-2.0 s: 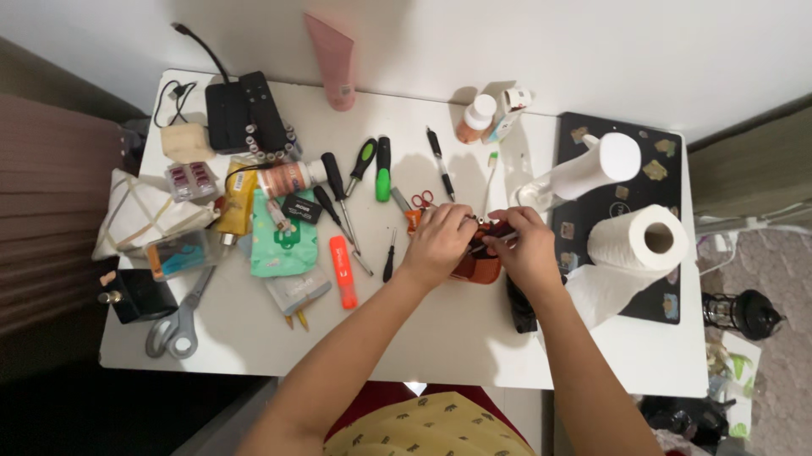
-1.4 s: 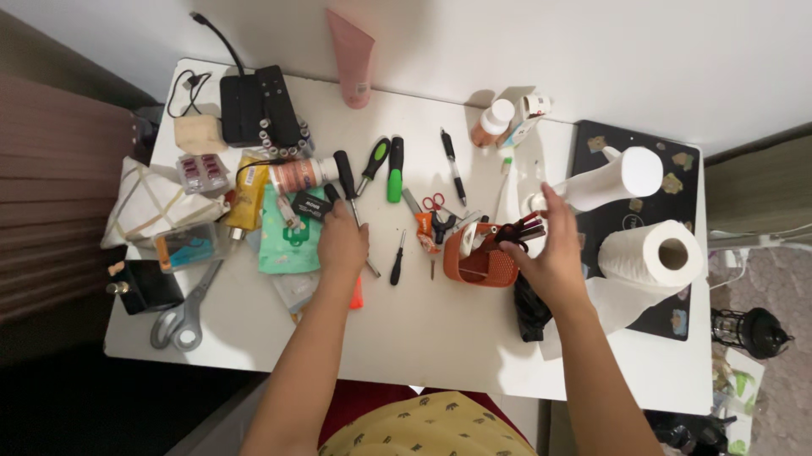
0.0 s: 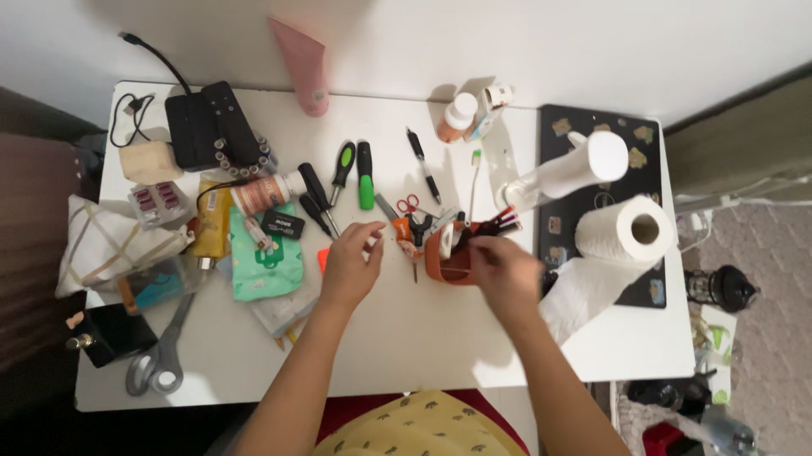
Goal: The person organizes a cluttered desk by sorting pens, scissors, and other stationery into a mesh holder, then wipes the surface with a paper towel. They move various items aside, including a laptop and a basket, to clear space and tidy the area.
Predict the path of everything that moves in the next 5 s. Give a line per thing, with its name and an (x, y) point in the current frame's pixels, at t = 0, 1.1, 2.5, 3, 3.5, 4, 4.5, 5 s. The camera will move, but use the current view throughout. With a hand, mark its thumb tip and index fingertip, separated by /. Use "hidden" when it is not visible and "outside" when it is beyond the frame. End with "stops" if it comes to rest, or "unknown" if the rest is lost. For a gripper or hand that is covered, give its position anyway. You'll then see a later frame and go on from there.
orange highlighter: (324, 260) (324, 260) (324, 260) (345, 276) (473, 273) (474, 246) stops
small orange glue tube: (405, 236) (366, 240) (379, 241) (379, 241) (379, 241) (380, 238) (365, 212) (365, 212)
strip of staples: (354, 275) (354, 275) (354, 275) hidden hidden hidden (360, 269) (340, 249)
left hand: (383, 242)/(385, 223) (389, 275)/(392, 258) (274, 251)/(266, 234) (346, 277)/(332, 273) (377, 260)/(389, 257) (381, 253)/(383, 241) (345, 273)/(353, 261) (345, 258)/(337, 240)
right hand: (480, 245)/(481, 236) (409, 210)/(419, 197) (297, 134)/(299, 124) (359, 282)/(354, 253) (486, 289)/(487, 280) (500, 267)/(515, 250) (402, 309)/(398, 300) (389, 221)/(385, 184)

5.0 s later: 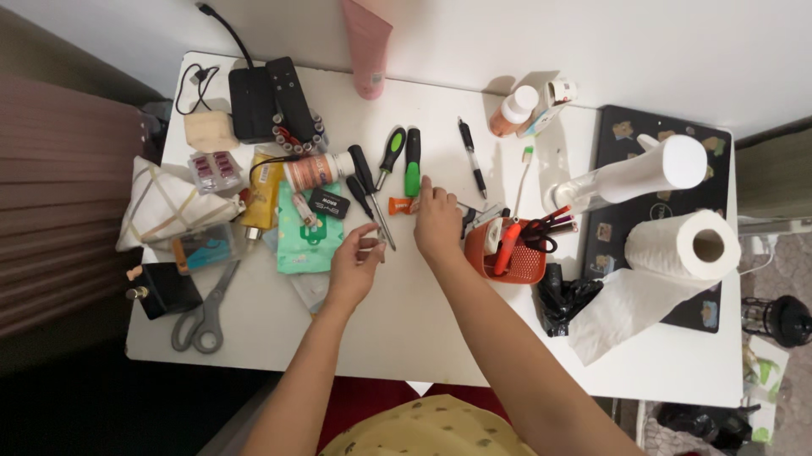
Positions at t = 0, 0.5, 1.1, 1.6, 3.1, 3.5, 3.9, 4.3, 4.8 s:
orange mesh pen holder: (506, 252) (506, 252) (506, 252) (506, 252) (525, 266) (520, 265) (455, 247) (389, 216) (470, 213)
strip of staples: (378, 239) (377, 248) (446, 205) hidden hidden hidden hidden hidden hidden
green and black highlighter: (412, 162) (412, 162) (412, 162) (412, 162) (412, 162) (412, 162) (412, 162) (440, 174) (476, 227)
left hand: (383, 249)/(376, 230) (386, 246)/(379, 236) (445, 215)/(443, 188) (519, 242)/(538, 208) (525, 329)/(502, 233) (542, 316)/(515, 243) (483, 292)/(434, 233) (407, 253)/(348, 196) (465, 250)/(424, 187)
right hand: (429, 215)/(428, 178) (421, 215)/(424, 207) (454, 207)/(458, 180) (561, 272)/(566, 255) (584, 290)/(592, 278) (563, 284)/(567, 274) (554, 214)/(550, 198) (448, 188)/(429, 173) (493, 227)/(509, 200)

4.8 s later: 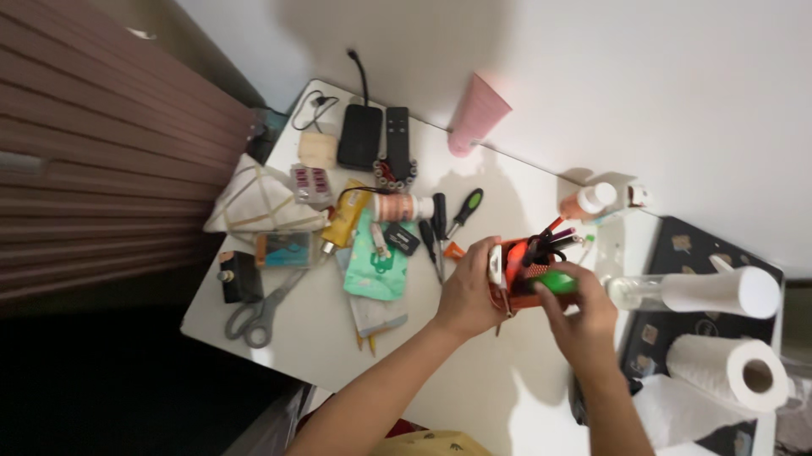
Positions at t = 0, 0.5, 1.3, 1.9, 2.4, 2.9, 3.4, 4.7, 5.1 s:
orange mesh pen holder: (521, 274) (516, 288) (380, 306) (382, 288) (426, 309) (468, 295) (492, 295) (452, 359) (474, 388)
green and black highlighter: (556, 282) (443, 341) stops
small pink box cutter: (379, 241) (379, 241) (414, 222) (444, 206) (409, 255) stops
large grey scissors: (259, 314) (259, 314) (259, 314) (259, 314) (259, 314) (259, 314) (259, 314) (322, 397) (511, 321)
left hand: (515, 306)/(493, 239) (513, 321)/(498, 250) (391, 334)/(349, 281) (387, 327)/(344, 266) (428, 347)/(398, 281) (470, 332)/(451, 259) (483, 332)/(470, 250) (316, 409)/(306, 389) (529, 357)/(531, 333)
right hand: (546, 292)/(568, 271) (575, 275)/(511, 262) (398, 263)/(379, 253) (445, 218)/(448, 205) (463, 238)/(456, 223) (495, 285)/(476, 266) (492, 336)/(520, 261) (458, 412)/(491, 320) (500, 358)/(502, 316)

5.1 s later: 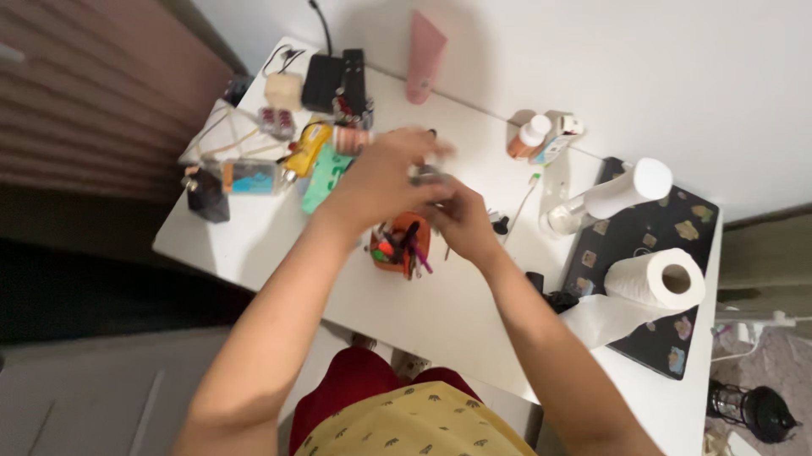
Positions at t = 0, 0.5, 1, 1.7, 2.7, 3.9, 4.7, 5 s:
orange mesh pen holder: (401, 244) (415, 239) (422, 233) (421, 207) (412, 207) stops
large grey scissors: (428, 177) (508, 197) (462, 184) (423, 175) stops
bunch of black and green screwdrivers: (401, 155) (401, 155) (401, 155) (414, 141) (373, 81) (431, 170) (427, 181) (431, 183)
thin silver tool: hidden hidden hidden hidden hidden (399, 126) (399, 126) (411, 144)
left hand: (430, 184)/(432, 166) (417, 236)/(415, 226) (412, 223)/(412, 223) (423, 151)/(411, 122) (397, 117)/(397, 93) (430, 223)/(431, 147) (413, 191)/(406, 187) (405, 163)/(402, 159)
right hand: (422, 216)/(424, 181) (483, 204)/(503, 199) (446, 213)/(462, 194) (442, 229)/(448, 195) (377, 146)/(380, 124) (431, 190)/(427, 176) (426, 189)/(428, 194) (481, 156)/(474, 157)

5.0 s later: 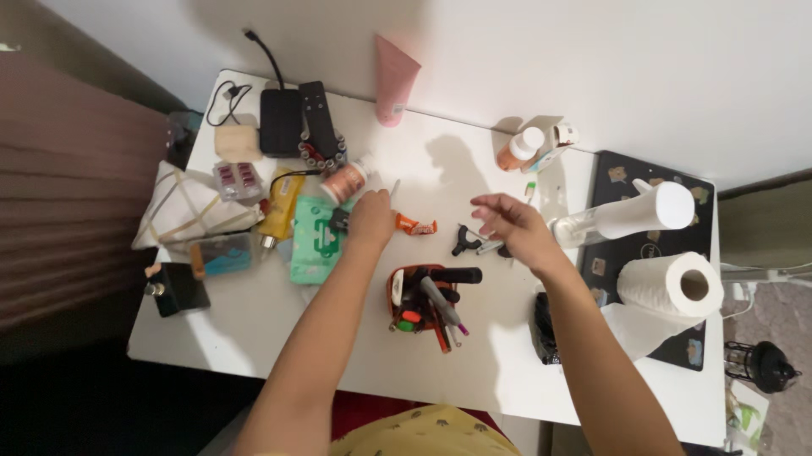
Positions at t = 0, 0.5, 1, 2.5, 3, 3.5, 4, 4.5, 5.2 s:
orange mesh pen holder: (421, 298) (421, 298) (400, 304) (443, 305) (443, 292) (432, 242) (469, 129) (509, 156) (539, 156)
thin silver tool: (393, 191) (431, 251) hidden hidden hidden hidden hidden hidden hidden
small white carton: (554, 143) (554, 143) (554, 143) (554, 143) (554, 143) (554, 143) (542, 140) (565, 167) (597, 163)
left hand: (389, 210)/(385, 205) (412, 260)/(415, 244) (399, 364)/(376, 273) (448, 341)/(427, 264) (428, 345)/(431, 242) (450, 272)/(438, 209) (501, 137)/(490, 79) (525, 161)/(523, 95) (410, 243)/(412, 204)
right hand: (481, 216)/(470, 211) (446, 249)/(445, 245) (431, 287)/(427, 280) (454, 289)/(477, 262) (452, 314)/(496, 251) (477, 276)/(511, 208) (533, 147)/(556, 119) (554, 166)/(589, 145) (476, 259)/(479, 215)

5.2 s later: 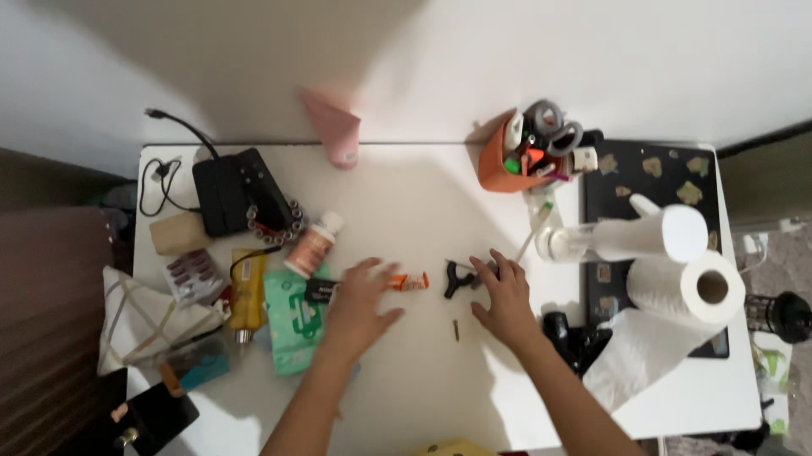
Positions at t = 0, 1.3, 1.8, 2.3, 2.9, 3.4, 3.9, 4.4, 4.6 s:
pink cosmetic tube: (332, 128) (491, 143) (486, 138) stops
peach-labelled pill bottle: (313, 244) (313, 244) (317, 240) (338, 222) (448, 146) stops
green wet wipes pack: (297, 320) (297, 320) (297, 320) (297, 320) (297, 320) (297, 320) (297, 320) (339, 310) (354, 300)
small black staple box: (321, 291) (321, 291) (321, 291) (321, 291) (321, 291) (321, 291) (327, 303) (390, 313) (386, 318)
clear spouted pouch: (326, 385) (326, 385) (326, 385) (326, 385) (326, 385) (326, 385) (292, 380) (285, 340) (304, 335)
left hand: (400, 305)/(393, 264) (495, 194)/(476, 144) (320, 275)/(303, 242) (336, 250)/(323, 225) (463, 169)/(444, 136) (326, 268)/(308, 239) (300, 393)/(273, 361) (326, 366)/(262, 343) (318, 356)/(288, 336)
right hand: (473, 304)/(467, 259) (506, 337)/(508, 307) (431, 341)/(423, 316) (462, 350)/(459, 326) (504, 363)/(507, 336) (460, 340)/(460, 313) (346, 355)/(305, 330) (393, 343)/(379, 337) (390, 344)/(373, 322)

